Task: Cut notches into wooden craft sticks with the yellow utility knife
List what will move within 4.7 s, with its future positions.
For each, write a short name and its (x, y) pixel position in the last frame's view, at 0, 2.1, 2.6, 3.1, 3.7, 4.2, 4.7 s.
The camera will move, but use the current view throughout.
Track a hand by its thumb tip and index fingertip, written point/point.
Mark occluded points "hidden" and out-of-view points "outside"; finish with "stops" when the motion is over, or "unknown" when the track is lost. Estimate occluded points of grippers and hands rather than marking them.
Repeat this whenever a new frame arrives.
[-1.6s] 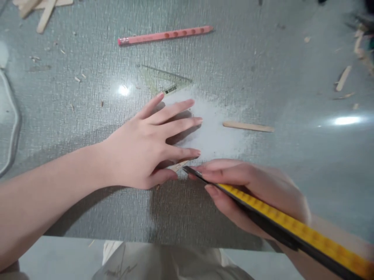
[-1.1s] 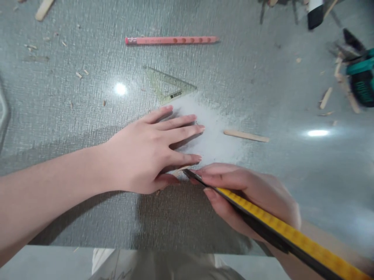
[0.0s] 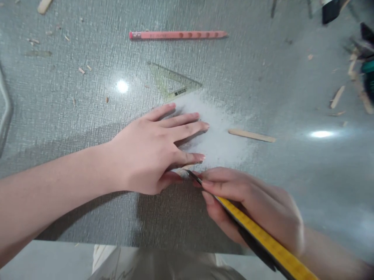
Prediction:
yellow and black utility knife: (257, 237) hidden (263, 238) (256, 246) (268, 244) (260, 250) (309, 244)

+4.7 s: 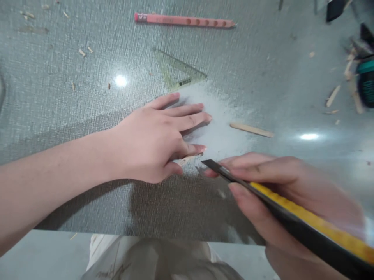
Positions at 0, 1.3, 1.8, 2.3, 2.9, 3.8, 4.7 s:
yellow and black utility knife: (307, 226) (268, 220) (260, 219) (254, 220) (249, 222) (243, 225) (241, 224)
notched wooden craft stick: (188, 159) (190, 169) stops
left hand: (177, 163)/(199, 154) (181, 144)/(174, 159) (181, 146)/(174, 160) (182, 143)/(173, 160) (179, 144)/(173, 160) stops
right hand: (222, 181)/(225, 181) (216, 182)/(211, 179) (210, 182)/(205, 179) (208, 182)/(202, 179) (209, 183)/(203, 180) (204, 183)/(197, 182) (205, 183)/(197, 182)

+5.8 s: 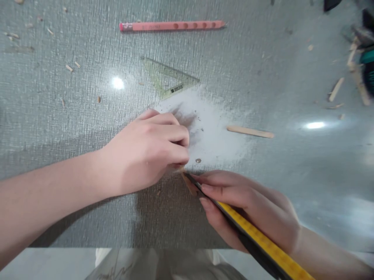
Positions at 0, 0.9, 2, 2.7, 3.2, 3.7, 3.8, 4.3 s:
yellow and black utility knife: (252, 237) hidden (300, 226) (292, 220) (292, 223) (373, 194) hidden hidden
notched wooden craft stick: (188, 182) (206, 186) (190, 162) (190, 169) (192, 171) (208, 183) (222, 193) hidden
left hand: (178, 152)/(173, 169) (184, 209)/(171, 207) (179, 156)/(179, 164) (171, 151)/(178, 166) (169, 153)/(177, 164) (186, 163)/(190, 170) (194, 168)/(200, 179) unknown
right hand: (207, 195)/(198, 193) (264, 197)/(263, 193) (217, 178)/(216, 175) (214, 178)/(208, 179) (211, 179)/(204, 184) (280, 183)/(279, 169) (322, 189)/(310, 170) unknown

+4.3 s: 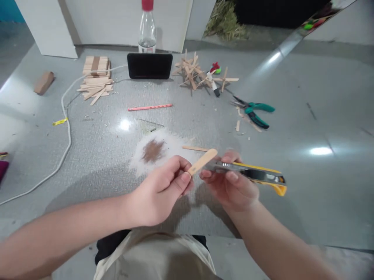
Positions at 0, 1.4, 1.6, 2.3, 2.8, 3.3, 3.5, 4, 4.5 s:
yellow and black utility knife: (248, 173) (246, 189) (252, 193) (245, 183) (245, 184) (246, 187) (247, 187) (235, 179) (238, 179)
notched wooden craft stick: (202, 163) (204, 171) (204, 173) (211, 180) (215, 182) (218, 184) (217, 183) (219, 189) (217, 187)
left hand: (190, 171)/(187, 183) (200, 179)/(195, 190) (198, 180)/(193, 190) (199, 181)/(194, 192) (196, 184)/(195, 195) (194, 185)/(193, 195) (195, 185)/(195, 195) (198, 185)/(194, 196) (195, 184)/(193, 194)
right hand: (231, 174)/(227, 162) (220, 189)/(226, 179) (219, 192)/(228, 185) (228, 188)/(232, 182) (225, 190)/(229, 189) (227, 192)/(231, 189) (227, 195)/(233, 190) (227, 186)/(224, 180) (230, 185)/(228, 179)

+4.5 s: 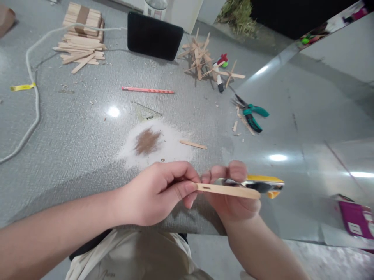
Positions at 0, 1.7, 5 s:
yellow and black utility knife: (252, 184) hidden (243, 234)
notched wooden craft stick: (226, 191) (223, 198) (200, 165)
left hand: (197, 184)/(194, 197) (213, 191)/(197, 205) (190, 180)/(191, 201)

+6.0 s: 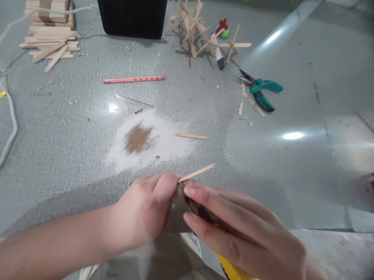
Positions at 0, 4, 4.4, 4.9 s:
yellow and black utility knife: hidden (253, 239) (271, 235) (288, 238)
notched wooden craft stick: (195, 173) (192, 161) (194, 156) (193, 165)
left hand: (169, 197)/(176, 200) (182, 184)/(185, 197) (185, 175)/(182, 193) (195, 190)/(193, 188)

